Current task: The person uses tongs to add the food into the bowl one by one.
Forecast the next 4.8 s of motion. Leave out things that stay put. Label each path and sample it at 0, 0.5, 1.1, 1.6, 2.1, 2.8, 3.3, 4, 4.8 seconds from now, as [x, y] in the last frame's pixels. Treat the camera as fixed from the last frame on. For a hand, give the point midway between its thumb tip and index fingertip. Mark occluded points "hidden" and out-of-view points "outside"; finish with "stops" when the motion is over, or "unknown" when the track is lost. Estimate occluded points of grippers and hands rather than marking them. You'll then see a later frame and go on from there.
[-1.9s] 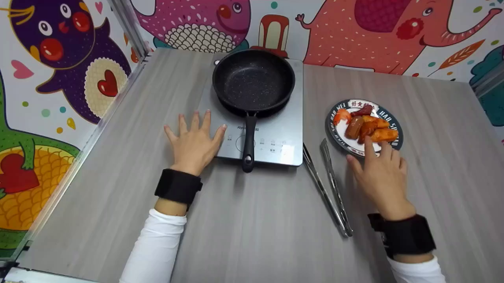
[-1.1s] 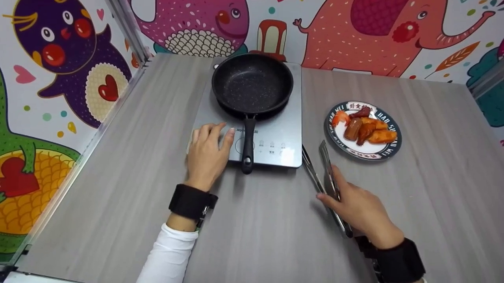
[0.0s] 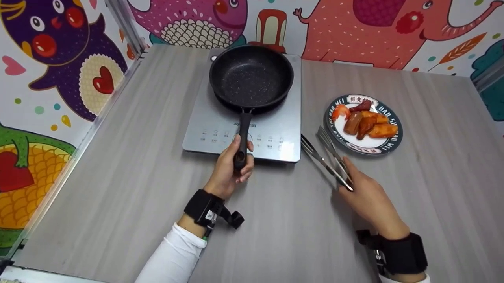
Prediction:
metal tongs: [331, 163] [333, 162] [363, 146] [387, 155] [386, 155] [383, 157] [383, 155] [375, 158] [374, 152]
right hand: [342, 176] [343, 175] [367, 167] [386, 171] [386, 169] [386, 169] [385, 168] [373, 165] [372, 158]

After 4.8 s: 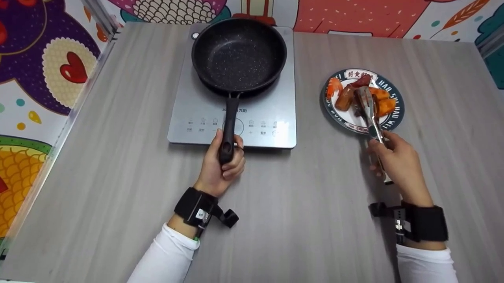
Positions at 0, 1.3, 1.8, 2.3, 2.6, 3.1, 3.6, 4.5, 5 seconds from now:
metal tongs: [375, 132] [372, 117] [331, 84] [283, 72] [272, 72] [264, 68] [257, 67] [246, 57] [239, 55]
reddish-brown chicken wing: [359, 102] [355, 78] [306, 48] [258, 41] [249, 45] [243, 49] [239, 53] [230, 50] [223, 47]
right hand: [373, 138] [372, 123] [329, 93] [283, 79] [274, 76] [265, 71] [260, 72] [251, 75] [244, 72]

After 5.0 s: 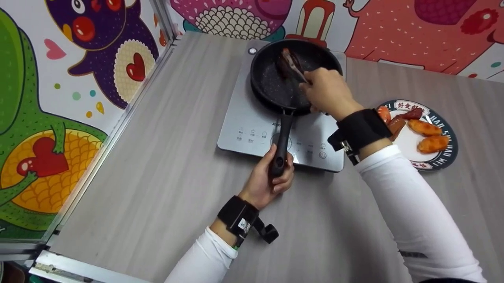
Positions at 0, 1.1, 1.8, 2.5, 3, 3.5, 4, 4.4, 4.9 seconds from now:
metal tongs: [300, 75] [312, 81] [339, 100] [373, 119] [432, 119] [445, 127] [431, 144] [419, 154] [412, 153]
right hand: [302, 92] [312, 86] [342, 114] [374, 128] [432, 128] [441, 136] [433, 149] [418, 160] [409, 163]

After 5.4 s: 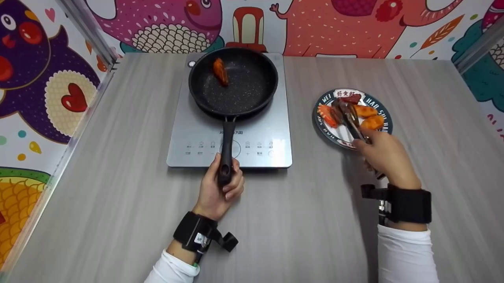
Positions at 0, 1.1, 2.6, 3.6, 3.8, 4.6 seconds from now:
metal tongs: [357, 133] [352, 119] [277, 107] [262, 87] [260, 87] [251, 87]
brown pork belly piece: [340, 112] [331, 84] [252, 75] [241, 71] [239, 73] [230, 73]
right hand: [356, 138] [351, 126] [277, 111] [263, 92] [261, 92] [252, 92]

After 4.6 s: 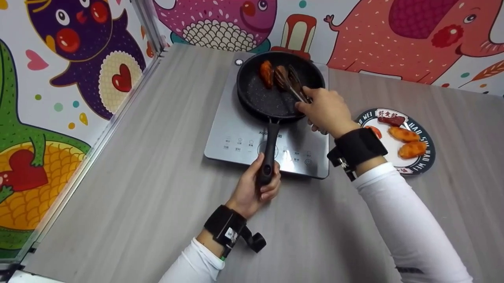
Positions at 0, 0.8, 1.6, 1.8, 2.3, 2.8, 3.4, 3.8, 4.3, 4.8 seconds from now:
metal tongs: [299, 94] [299, 97] [350, 126] [362, 135] [387, 145] [397, 150] [391, 161] stops
orange shrimp: [374, 131] [374, 131] [374, 131] [374, 131] [374, 131] [374, 131] [374, 131] [374, 131] [374, 131] [382, 137]
right hand: [299, 98] [300, 102] [351, 129] [363, 140] [390, 150] [397, 153] [391, 167] stops

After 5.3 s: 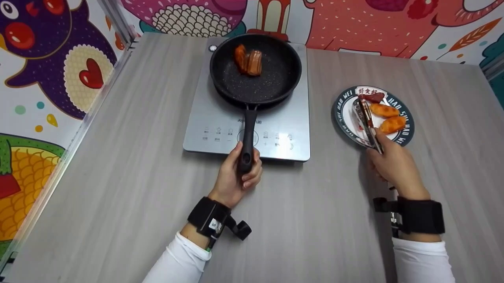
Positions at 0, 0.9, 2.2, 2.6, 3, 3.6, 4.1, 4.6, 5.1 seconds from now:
metal tongs: [373, 138] [371, 131] [309, 113] [306, 101] [298, 84] [295, 76] [280, 67] [268, 64] [273, 61]
orange shrimp: [364, 110] [357, 106] [282, 87] [284, 80] [279, 71] [274, 67] [271, 66] [262, 62] [261, 66]
right hand: [372, 142] [363, 144] [301, 123] [299, 112] [296, 102] [294, 95] [293, 90] [284, 85] [291, 79]

